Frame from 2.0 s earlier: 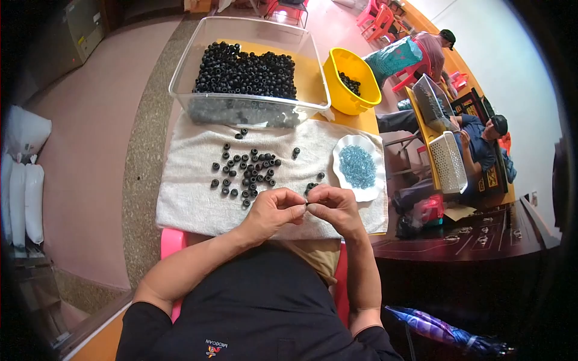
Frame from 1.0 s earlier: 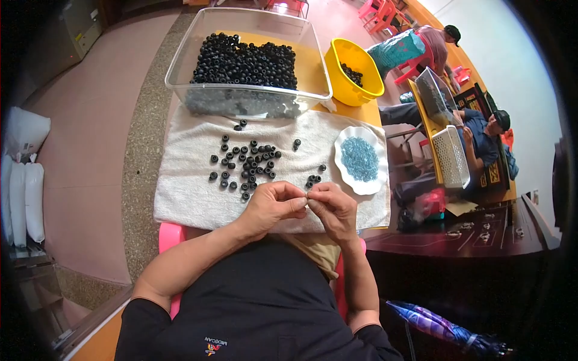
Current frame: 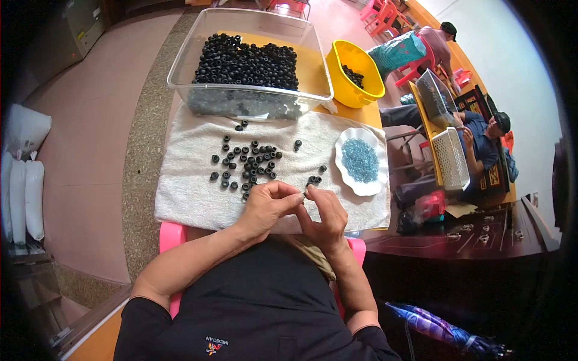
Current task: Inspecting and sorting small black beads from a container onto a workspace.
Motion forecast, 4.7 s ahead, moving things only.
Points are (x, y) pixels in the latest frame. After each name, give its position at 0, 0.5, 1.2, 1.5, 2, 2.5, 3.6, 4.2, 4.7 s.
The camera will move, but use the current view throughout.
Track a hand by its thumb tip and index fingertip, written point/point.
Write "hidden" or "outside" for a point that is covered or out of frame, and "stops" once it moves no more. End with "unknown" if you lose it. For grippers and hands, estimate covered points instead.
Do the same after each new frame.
black bead: (304, 194) (302, 196) (325, 176) (384, 93) hidden hidden hidden hidden hidden
black bead: (298, 143) (298, 143) (298, 143) (298, 143) (298, 143) (299, 145) (301, 195) (305, 202) hidden
right hand: (301, 204)/(311, 188) (299, 202)/(306, 191) (325, 181)/(328, 171) (377, 102)/(381, 95) (312, 151)/(312, 142) (302, 153)/(303, 145) (300, 202)/(302, 192) (301, 207)/(303, 196) (301, 211)/(302, 198)

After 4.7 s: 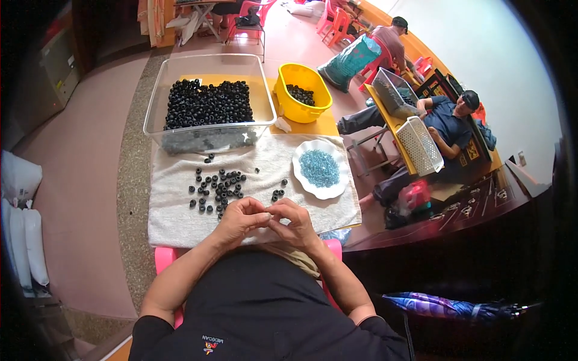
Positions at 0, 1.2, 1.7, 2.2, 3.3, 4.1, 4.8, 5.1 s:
right hand: (269, 222)/(268, 210) (307, 202)/(308, 193) (315, 200)/(316, 189) (315, 200)/(315, 188) (310, 195)/(310, 182) (312, 196)/(312, 189) (319, 199)/(316, 193) (320, 199)/(317, 194)

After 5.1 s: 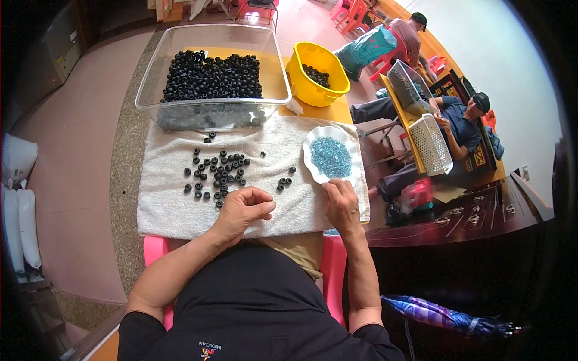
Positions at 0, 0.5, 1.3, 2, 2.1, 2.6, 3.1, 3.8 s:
tiny translucent blue bead: hidden hidden (297, 202) (278, 200) (277, 201) hidden hidden hidden
right hand: (329, 191)/(327, 186) (328, 194)/(326, 190) (309, 207)/(303, 200) (285, 209)/(283, 205) (281, 207)/(279, 205) (282, 198)/(278, 204) (281, 196)/(276, 202) (282, 204)/(279, 204)

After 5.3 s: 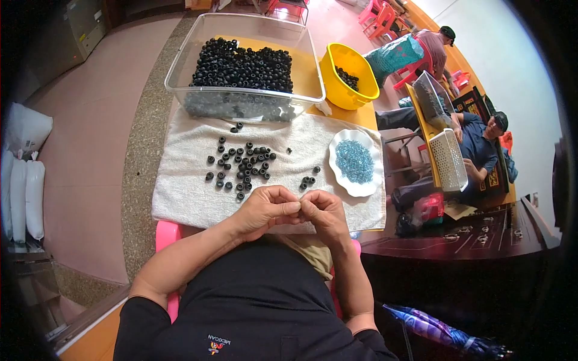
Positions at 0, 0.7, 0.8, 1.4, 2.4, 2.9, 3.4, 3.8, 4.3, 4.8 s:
small black insert: (289, 151) (290, 151) (291, 150) (292, 159) (295, 183) (297, 185) (296, 188) (295, 191) hidden hidden
left hand: (296, 204)/(298, 204) (292, 194)/(292, 193) (292, 194)/(292, 193) (291, 192)/(291, 191) (292, 196)/(300, 191) (293, 197)/(299, 190) (293, 201)/(300, 194) (296, 206)/(302, 200) (296, 207)/(301, 202) (295, 208)/(298, 203)
right hand: (304, 201)/(301, 205) (298, 157)/(298, 154) (295, 155)/(295, 153) (298, 166)/(295, 160) (298, 188)/(298, 181) (300, 189)/(302, 183) (300, 192)/(301, 186) (298, 195)/(299, 188) (297, 197)/(298, 191) (303, 202)/(305, 198)

